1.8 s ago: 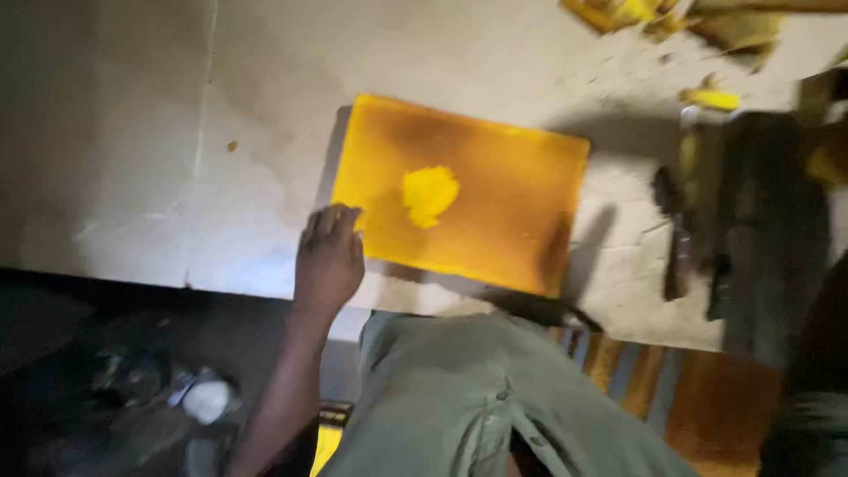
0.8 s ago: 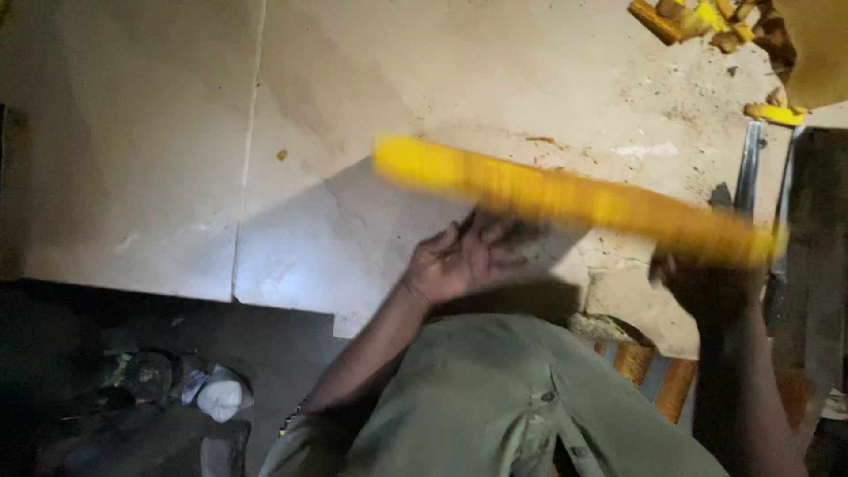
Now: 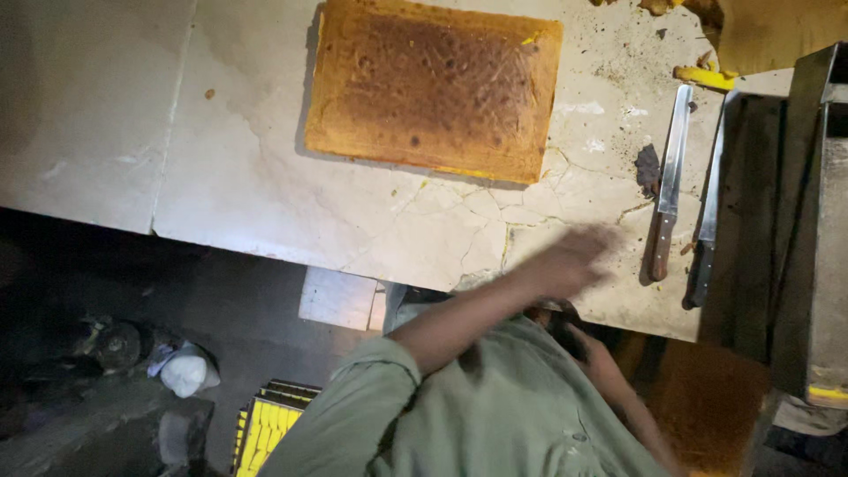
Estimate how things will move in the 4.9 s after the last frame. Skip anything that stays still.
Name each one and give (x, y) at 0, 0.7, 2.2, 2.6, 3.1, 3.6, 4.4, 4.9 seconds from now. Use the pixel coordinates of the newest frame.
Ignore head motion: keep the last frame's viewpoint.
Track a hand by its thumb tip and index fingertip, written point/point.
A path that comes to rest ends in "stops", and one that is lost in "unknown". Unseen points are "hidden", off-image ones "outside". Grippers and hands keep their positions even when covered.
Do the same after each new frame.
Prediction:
large rectangular sponge cake slab: (435, 90) (442, 100) (425, 162) stops
long bread knife with wooden handle: (670, 186) (670, 186) (650, 189) (466, 137) (443, 115) (441, 134) (415, 250) (413, 134)
left hand: (605, 275)/(606, 234) (269, 145)/(236, 120) (320, 212)/(291, 165) (336, 207)/(326, 152) (334, 220)/(330, 160) (393, 237)/(405, 176) (393, 237)/(406, 172) (337, 234)/(332, 168)
right hand: (557, 349)/(560, 323) (561, 172)/(565, 173) (606, 245)/(619, 238) (441, 207)/(470, 186) (409, 175)/(444, 162) (411, 192)/(444, 179) (402, 304)/(423, 282) (395, 211)/(420, 183)

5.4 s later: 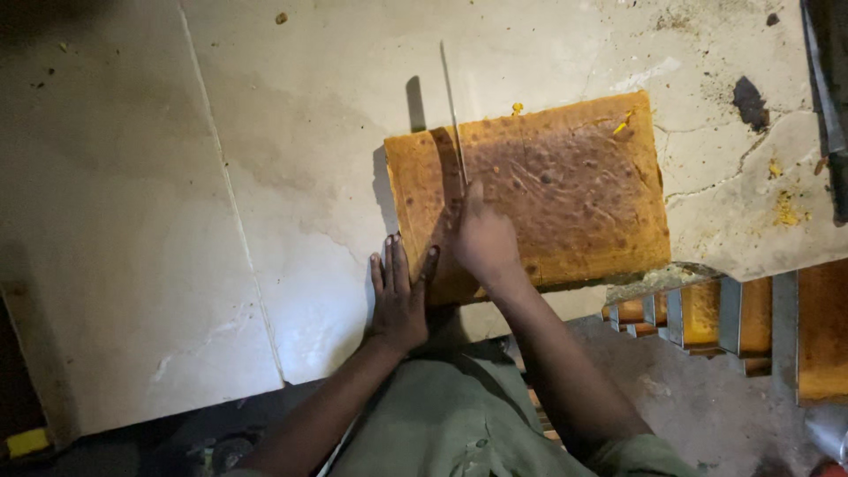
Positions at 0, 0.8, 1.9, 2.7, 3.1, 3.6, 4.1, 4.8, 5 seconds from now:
large rectangular sponge cake slab: (530, 196) (530, 196) (530, 196) (530, 196) (530, 196) (528, 203) (756, 96) (774, 138) (774, 138)
long bread knife with wooden handle: (457, 133) (472, 234) (580, 124) (584, 147) (597, 272) (613, 249) (707, 229) (599, 188) (599, 221)
narrow sponge cake loaf: hidden hidden hidden hidden hidden hidden (612, 164) (477, 242) (477, 242)
left hand: (431, 294)/(431, 246) (458, 291)/(434, 233) (466, 304)/(446, 244) (571, 270)/(569, 203) (575, 268)/(581, 202) (444, 233)/(421, 184) (622, 168)/(654, 101) (446, 312)/(408, 296) (554, 314)/(568, 268)
right hand: (448, 218)/(478, 184) (475, 287)/(485, 258) (576, 200)/(591, 189) (577, 213)/(589, 179) (606, 326)/(611, 291) (596, 324)/(617, 300) (645, 293)/(650, 293) (601, 270)/(594, 259) (608, 289)/(607, 285)

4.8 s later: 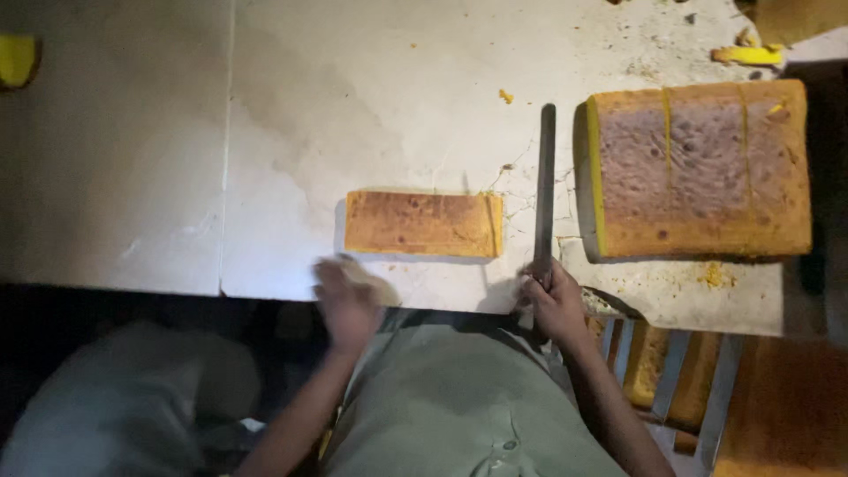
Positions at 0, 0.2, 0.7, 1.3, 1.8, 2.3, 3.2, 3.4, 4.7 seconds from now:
long bread knife with wooden handle: (545, 205) (545, 240) (503, 277) (501, 329) (550, 304) (538, 285) (445, 161) (445, 193) (424, 300)
narrow sponge cake loaf: (424, 224) (424, 224) (414, 266) (415, 267) (415, 267) (412, 227) (411, 203) (410, 202) (352, 67)
left hand: (382, 281)/(352, 255) (477, 309)/(496, 268) (476, 299)/(483, 235) (487, 278)/(485, 231) (488, 284)/(487, 270) (454, 195)/(454, 169) (439, 175)/(436, 131) (435, 194)/(430, 150) (353, 165)/(350, 131)
right hand: (528, 280)/(526, 269) (536, 304)/(539, 301) (505, 359)/(517, 326) (490, 409)/(509, 375) (524, 373)/(545, 356) (523, 362)/(539, 345) (446, 243)/(457, 217) (447, 268)/(458, 242) (468, 342)/(480, 318)

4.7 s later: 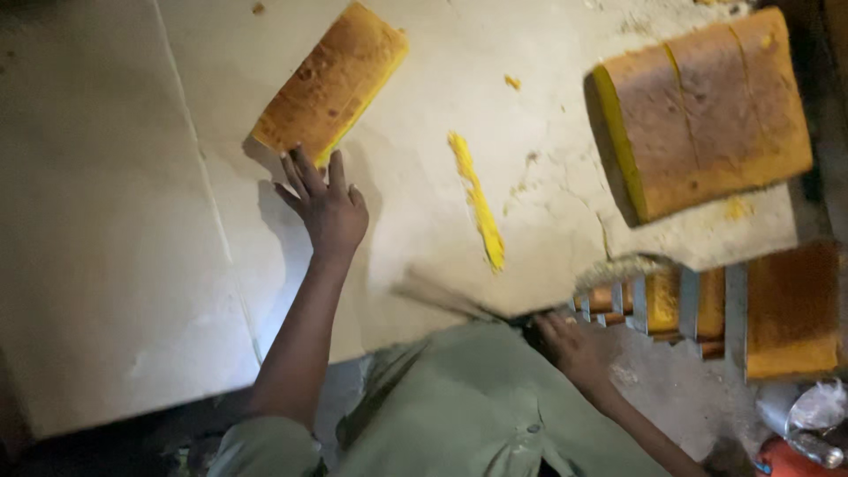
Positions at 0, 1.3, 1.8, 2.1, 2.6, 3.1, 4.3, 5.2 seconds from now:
long bread knife with wooden handle: (470, 307) hidden hidden hidden hidden (545, 262) (540, 256) (533, 271)
narrow sponge cake loaf: (331, 85) (475, 264) stops
left hand: (356, 191)/(344, 156) (498, 292)/(497, 238) (485, 289)/(496, 242) (488, 286)/(500, 239) (514, 283)/(516, 226) (522, 291)/(521, 227) (532, 253)/(519, 214) (526, 256)/(511, 215)
right hand: (528, 336)/(534, 309) (764, 256)/(763, 249) unknown

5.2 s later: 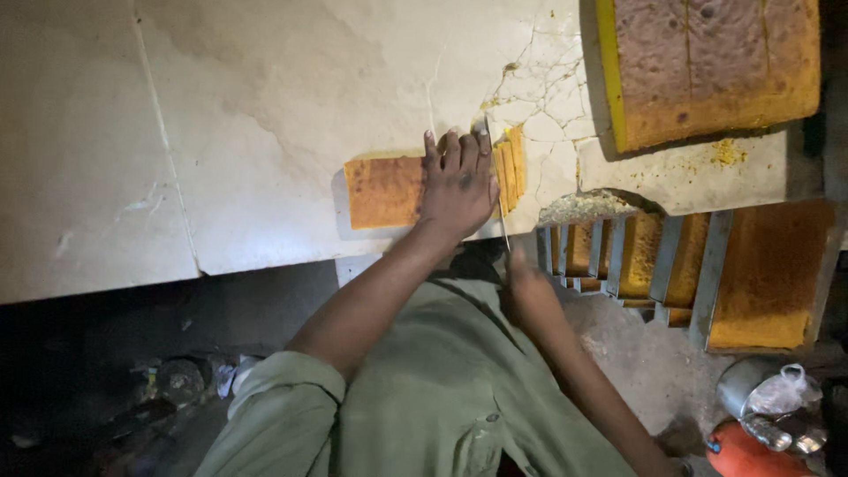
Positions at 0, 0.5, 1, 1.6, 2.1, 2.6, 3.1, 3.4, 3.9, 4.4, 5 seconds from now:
long bread knife with wooden handle: (501, 205) (511, 235) (483, 153) (473, 136) (473, 136) (472, 182) (491, 232) (461, 129) (464, 182) (479, 230) (474, 231)
left hand: (491, 181)/(479, 133) (484, 182)/(473, 135) (478, 178)/(465, 132) (474, 173)/(461, 129) (468, 177)/(455, 131) (465, 180)/(451, 134) (461, 181)/(447, 137) (456, 177)/(442, 132) (454, 180)/(438, 136) (449, 183)/(435, 139) (443, 181)/(429, 136)
right hand: (513, 291)/(522, 251) (522, 310)/(527, 283) (490, 260)/(504, 220) (473, 250)/(494, 199) (482, 243)/(497, 202) (484, 276)/(499, 232) (508, 306)/(510, 279) (464, 241)/(481, 194) (470, 281)/(485, 232) (490, 306)/(492, 278) (484, 308)/(485, 267)

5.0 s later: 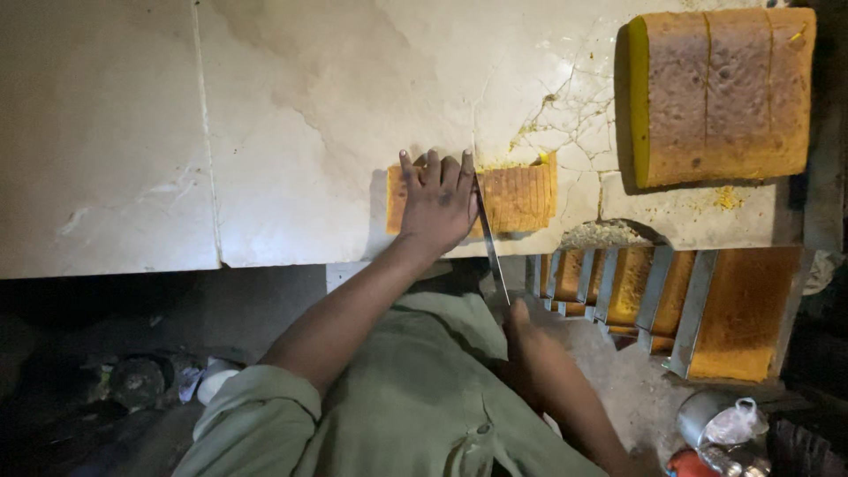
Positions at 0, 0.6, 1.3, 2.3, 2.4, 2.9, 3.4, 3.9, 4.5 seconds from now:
long bread knife with wooden handle: (493, 249) (481, 235) (481, 254) (454, 159) (447, 144) (449, 196) (464, 255) (437, 146) (432, 141)
left hand: (473, 198)/(465, 154) (465, 196)/(457, 154) (460, 200)/(450, 155) (448, 189)/(438, 147) (443, 186)/(435, 144) (443, 195)/(434, 151) (442, 196)/(435, 151) (436, 194)/(427, 148) (429, 191)/(420, 147)
right hand: (497, 325)/(501, 285) (489, 327)/(500, 268) (469, 345)/(491, 301) (450, 255)/(474, 210) (440, 241)/(460, 198) (450, 291)/(471, 249) (463, 338)/(475, 296) (442, 263)/(459, 220) (434, 256)/(450, 211)

